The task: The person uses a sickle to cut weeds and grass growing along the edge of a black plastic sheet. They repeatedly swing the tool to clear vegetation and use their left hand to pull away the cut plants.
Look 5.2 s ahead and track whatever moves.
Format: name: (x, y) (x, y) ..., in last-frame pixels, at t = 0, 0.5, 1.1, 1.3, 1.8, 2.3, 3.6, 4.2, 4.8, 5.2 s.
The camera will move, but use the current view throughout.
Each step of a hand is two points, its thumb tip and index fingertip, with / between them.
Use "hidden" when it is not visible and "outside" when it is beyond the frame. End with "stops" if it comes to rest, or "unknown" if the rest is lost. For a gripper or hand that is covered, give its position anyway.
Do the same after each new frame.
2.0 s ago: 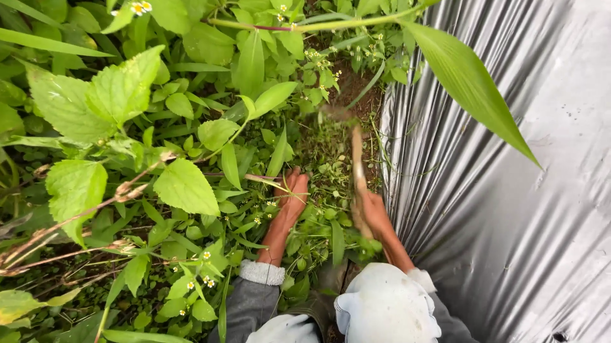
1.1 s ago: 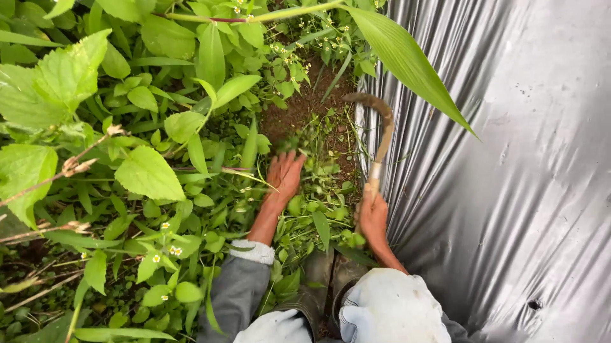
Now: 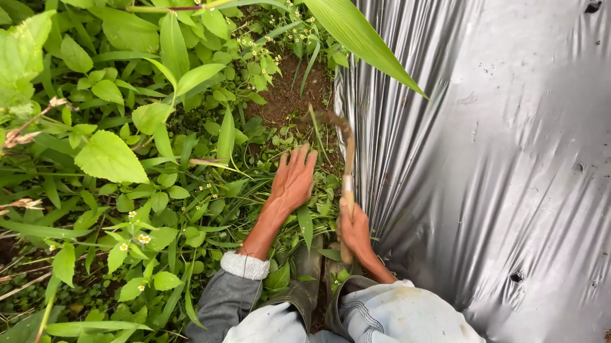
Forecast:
curved sickle with wooden handle: (347, 181) (360, 182) (339, 177) (342, 176) (341, 165) (385, 118) (397, 27) (365, 52) (349, 71) (303, 110)
bunch of cut weeds and grass: (305, 181) (310, 175) (298, 197) (294, 203) (298, 205) (307, 192) hidden hidden hidden hidden
left hand: (304, 180)/(315, 157) (319, 170)/(332, 143) (293, 192)/(281, 189) (298, 184)/(281, 176) (294, 235)/(300, 178) (283, 207)/(291, 167) (351, 73)/(358, 56) (329, 71)/(331, 48) (209, 41)/(230, 58) (227, 78)/(236, 89)
right hand: (343, 203)/(338, 215) (351, 204)/(350, 221) (341, 198)/(333, 210) (340, 198)/(332, 211) (338, 190)/(331, 203) (375, 144)/(373, 159) (368, 56)/(370, 69) (349, 81)/(355, 87) (321, 101)/(334, 107) (311, 122)/(322, 120)

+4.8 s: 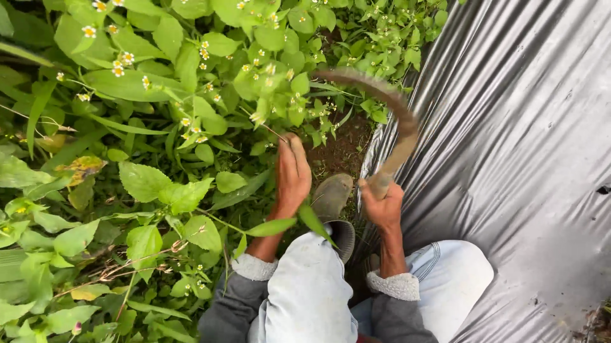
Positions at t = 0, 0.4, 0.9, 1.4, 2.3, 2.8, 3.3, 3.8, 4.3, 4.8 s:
curved sickle with wooden handle: (391, 167) (342, 171) (405, 158) (442, 170) (400, 145) (397, 143) (417, 143) (408, 140) (402, 136) (406, 155)
handful of leafy green weeds: hidden hidden (398, 82) (398, 82) (428, 42) (426, 66) (431, 80) (417, 75) (412, 57) (401, 56)
left hand: (292, 135)/(302, 143) (293, 148)/(295, 150) (361, 148)/(361, 138) (387, 144)/(404, 132) (372, 88)/(370, 95) (370, 100)/(366, 108) (377, 153)/(385, 134) (369, 113)/(379, 100) (372, 99)/(380, 91) (344, 95)/(359, 87)
right hand: (360, 181)/(369, 190) (345, 184)/(355, 186) (384, 174)/(387, 181) (409, 176)/(406, 183) (390, 151)/(380, 168) (390, 145)/(382, 161) (404, 151)/(393, 166) (396, 147)/(385, 162) (390, 147)/(383, 161) (398, 162)/(386, 181)

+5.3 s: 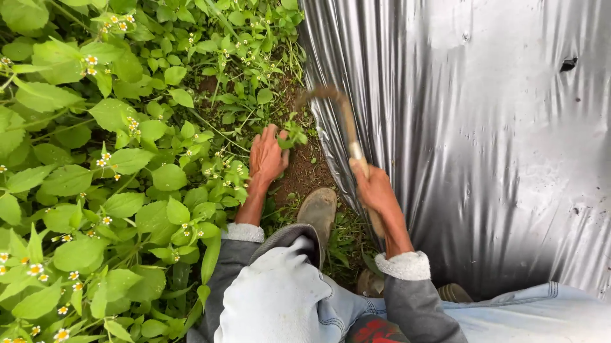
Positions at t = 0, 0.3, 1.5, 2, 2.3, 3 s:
curved sickle with wooden handle: (354, 150) (358, 153) (342, 145) (351, 147) (350, 134) (338, 130)
handful of leafy green weeds: (288, 131) (301, 139) (301, 153) (300, 146) (299, 132) (295, 144)
left hand: (283, 150)/(284, 140) (298, 155)/(294, 138) (289, 169)/(292, 159) (290, 153)/(291, 144) (289, 137)/(287, 122) (290, 158)/(282, 139)
right hand: (354, 164)/(356, 184) (352, 171)/(359, 186) (344, 161)/(343, 182) (349, 165)/(353, 187) (347, 155)/(346, 174) (335, 150)/(333, 168)

